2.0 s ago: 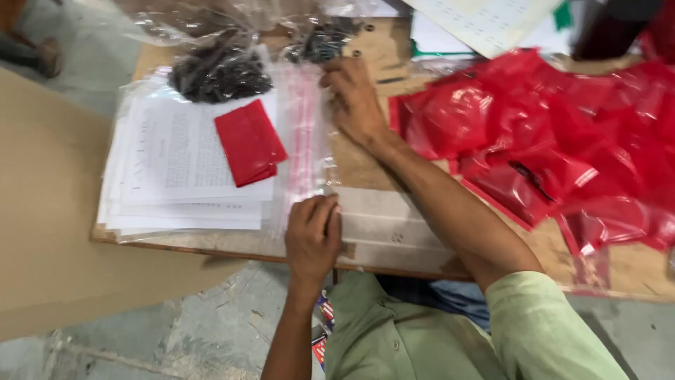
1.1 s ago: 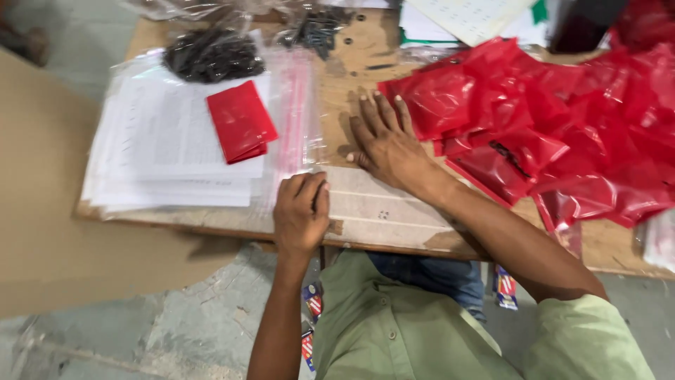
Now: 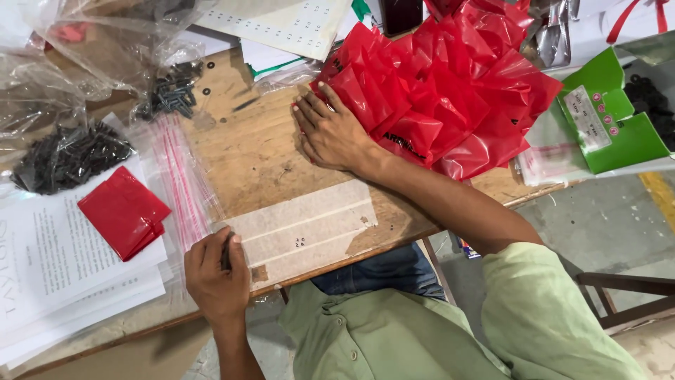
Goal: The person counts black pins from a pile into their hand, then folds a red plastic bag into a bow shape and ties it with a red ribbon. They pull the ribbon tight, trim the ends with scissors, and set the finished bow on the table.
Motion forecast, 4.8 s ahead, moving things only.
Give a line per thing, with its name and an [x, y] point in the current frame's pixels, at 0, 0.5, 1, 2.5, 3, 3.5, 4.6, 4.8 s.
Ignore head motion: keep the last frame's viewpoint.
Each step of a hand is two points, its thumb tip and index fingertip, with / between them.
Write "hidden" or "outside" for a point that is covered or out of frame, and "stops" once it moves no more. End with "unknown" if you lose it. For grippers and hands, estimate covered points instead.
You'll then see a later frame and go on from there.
pile of red plastic bags: [443, 90] [440, 94] [437, 103] hidden [379, 125] stops
clear plastic bag of black pins: [70, 150] [70, 150] [70, 150] hidden hidden [78, 250] [161, 218] [160, 208]
left hand: [235, 238]/[227, 230] [229, 242]/[221, 234] [219, 249]/[214, 239] [222, 278]/[214, 270] [159, 280]/[146, 249] [57, 311]/[39, 256] [123, 222]/[62, 221] [151, 200]/[67, 196]

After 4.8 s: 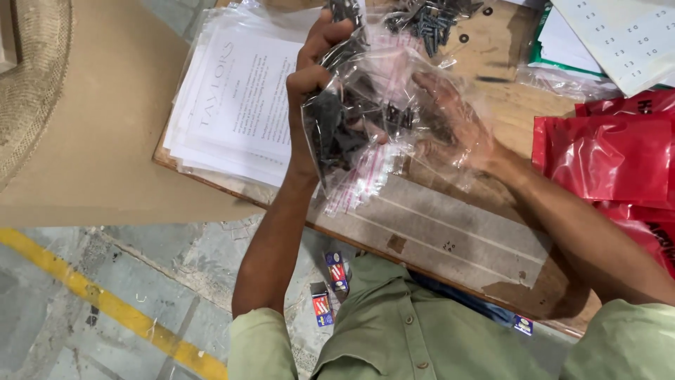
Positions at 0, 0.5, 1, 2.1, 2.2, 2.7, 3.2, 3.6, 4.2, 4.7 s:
clear plastic bag of black pins: [359, 114] [389, 98] [423, 69] [361, 36] [331, 30] [160, 38] [132, 65] [256, 27] [302, 18] [308, 28]
heap of loose black pins: hidden hidden hidden [395, 118] [389, 116] [383, 118] [380, 122] [387, 122] [382, 121] [395, 107]
left hand: [391, 132]/[340, 86] [426, 83]/[381, 49] [434, 48]/[401, 11] [380, 20]/outside [355, 17]/outside [198, 18]/outside [125, 46]/[121, 30] [221, 6]/outside outside [434, 182]/[416, 104]
right hand: [415, 140]/[430, 81] [423, 143]/[442, 69] [415, 138]/[426, 79] [395, 154]/[412, 82] [395, 155]/[411, 84] [393, 157]/[408, 90] [395, 160]/[407, 94] [401, 161]/[412, 94] [393, 159]/[404, 92] [421, 132]/[441, 72]

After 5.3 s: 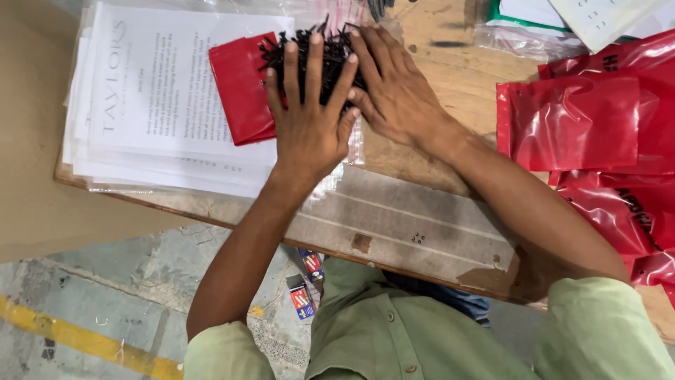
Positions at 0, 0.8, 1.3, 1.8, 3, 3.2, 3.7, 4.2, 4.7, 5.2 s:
heap of loose black pins: [314, 65] [317, 88] stops
small bunch of black pins: hidden hidden hidden [390, 173] [390, 186] [390, 178] [376, 176] [360, 183] [344, 199] [370, 207]
left hand: [359, 108]/[356, 60] [377, 139]/[384, 120] [369, 169]/[383, 165] [371, 190]/[393, 182] [377, 195]/[390, 176] [373, 193]/[391, 176] [377, 178]/[374, 169] [351, 171]/[360, 155] [318, 189]/[351, 165] [337, 195]/[378, 168]
right hand: [349, 90]/[357, 32] [413, 129]/[404, 90] [403, 143]/[392, 123] [418, 175]/[408, 161] [425, 186]/[424, 167] [433, 181]/[429, 168] [462, 184]/[456, 173] [459, 160]/[454, 150] [417, 184]/[420, 175] [397, 194]/[397, 185]

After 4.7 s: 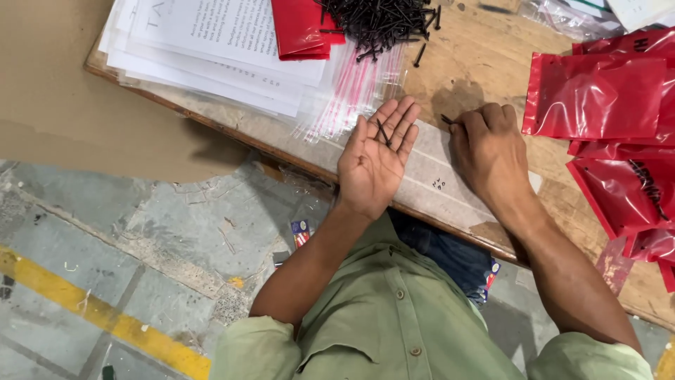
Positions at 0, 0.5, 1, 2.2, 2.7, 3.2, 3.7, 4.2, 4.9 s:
small bunch of black pins: [383, 133] [406, 146] [408, 142] [403, 140] [408, 136] stops
left hand: [360, 118]/[396, 100] [377, 129]/[419, 109] [375, 130]/[415, 108] [364, 133]/[408, 108] stops
right hand: [453, 131]/[456, 122] [435, 133]/[435, 126] [438, 128]/[431, 125] [429, 121]/[424, 116] [460, 100]/[456, 96] [427, 44]/[434, 23] [460, 27]/[460, 24] [481, 57]/[480, 47] [480, 62]/[483, 54]

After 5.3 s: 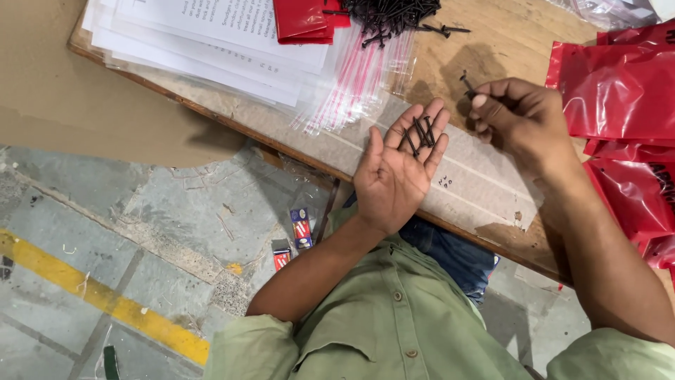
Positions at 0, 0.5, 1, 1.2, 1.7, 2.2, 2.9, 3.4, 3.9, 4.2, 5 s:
small bunch of black pins: [420, 135] [420, 134] [419, 133] [420, 134] [420, 135] [420, 136] [414, 142] [417, 144] [410, 145] [407, 148] [409, 153]
small bunch of black pins: hidden hidden hidden hidden hidden hidden hidden hidden [464, 68] [462, 73] [459, 82]
left hand: [373, 128]/[421, 106] [373, 128]/[420, 106] [373, 129]/[422, 104] [374, 129]/[423, 106] [374, 130]/[423, 105] [374, 132]/[422, 108] [373, 136]/[419, 110] [375, 139]/[422, 112] [371, 139]/[415, 112] [368, 143]/[411, 117] [372, 148]/[417, 121]
right hand: [479, 103]/[472, 100] [447, 120]/[444, 110] [440, 143]/[442, 137] [424, 158]/[431, 144] [424, 169]/[426, 145] [427, 174]/[417, 153] [443, 49]/[446, 31] [421, 60]/[423, 49] [478, 81]/[476, 71] [462, 71]/[461, 57] [442, 45]/[431, 36]

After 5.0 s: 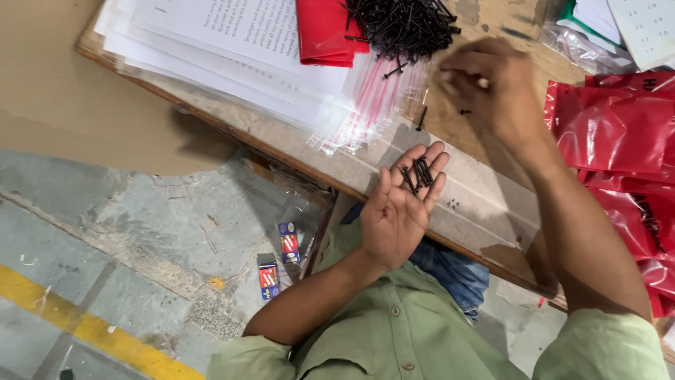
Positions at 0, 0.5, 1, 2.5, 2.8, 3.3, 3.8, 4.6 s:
small bunch of black pins: [464, 111] [474, 110] [483, 119] [464, 127] [464, 129] [428, 114] [466, 113] [415, 176]
right hand: [450, 76]/[441, 67] [490, 114]/[476, 96] [493, 146]/[489, 110] [470, 137]/[475, 118] [471, 144]/[472, 122] [439, 126]/[439, 103] [468, 129]/[466, 123] [446, 152]/[441, 137]

